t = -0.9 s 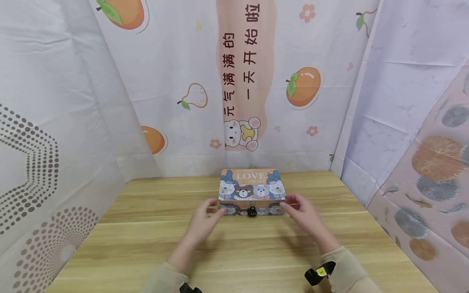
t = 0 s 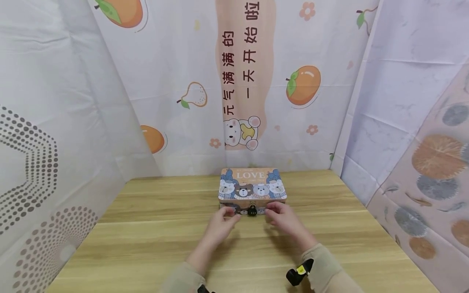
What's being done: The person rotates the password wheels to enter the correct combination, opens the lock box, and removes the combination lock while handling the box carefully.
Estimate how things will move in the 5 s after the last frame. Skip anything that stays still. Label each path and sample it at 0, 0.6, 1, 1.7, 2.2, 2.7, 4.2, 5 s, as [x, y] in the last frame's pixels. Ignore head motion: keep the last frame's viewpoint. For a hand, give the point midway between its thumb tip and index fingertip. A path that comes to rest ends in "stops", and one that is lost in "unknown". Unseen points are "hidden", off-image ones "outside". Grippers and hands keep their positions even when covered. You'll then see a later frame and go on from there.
left hand: [235, 215] [244, 216] [247, 215] stops
right hand: [265, 211] [260, 215] [257, 215] [256, 215] [255, 215] [253, 216] [249, 216] [249, 218]

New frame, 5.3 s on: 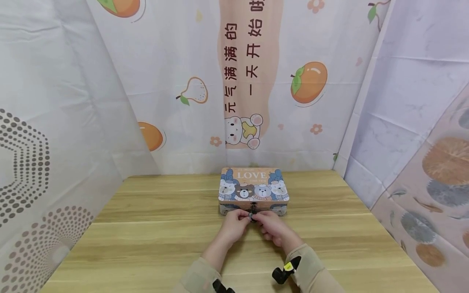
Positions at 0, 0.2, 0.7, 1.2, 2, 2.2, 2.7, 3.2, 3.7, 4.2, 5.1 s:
right hand: [250, 220] [249, 221] [250, 221] [250, 220] [258, 217] [259, 216] [261, 216] [255, 218] [253, 220] stops

